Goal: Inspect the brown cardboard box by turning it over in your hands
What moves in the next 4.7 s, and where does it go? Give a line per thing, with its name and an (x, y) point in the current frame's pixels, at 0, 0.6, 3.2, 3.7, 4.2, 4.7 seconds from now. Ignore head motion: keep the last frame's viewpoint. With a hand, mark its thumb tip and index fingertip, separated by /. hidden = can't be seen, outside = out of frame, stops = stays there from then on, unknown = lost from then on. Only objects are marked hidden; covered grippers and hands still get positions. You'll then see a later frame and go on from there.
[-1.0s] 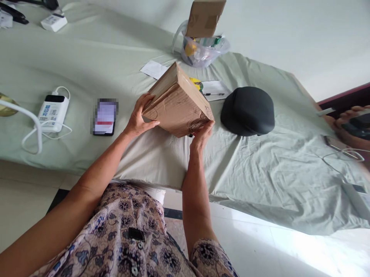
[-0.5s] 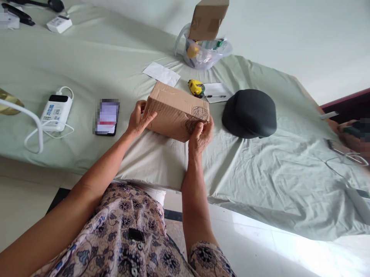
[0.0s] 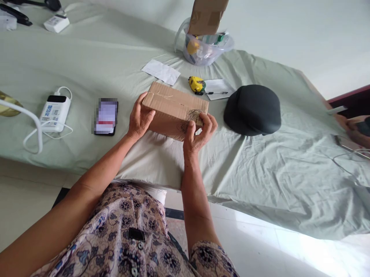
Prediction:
brown cardboard box: (175, 111) (171, 110) (167, 94) (167, 95) (173, 97) (183, 106)
left hand: (155, 113)/(147, 94) (156, 111)/(142, 90) (163, 125)/(140, 92) (167, 127)/(141, 96) (170, 130)/(148, 99) (173, 132)/(159, 103)
right hand: (193, 122)/(198, 113) (186, 125)/(192, 118) (159, 131)/(163, 129) (158, 133)/(159, 132) (180, 128)/(186, 109) (191, 123)/(196, 112)

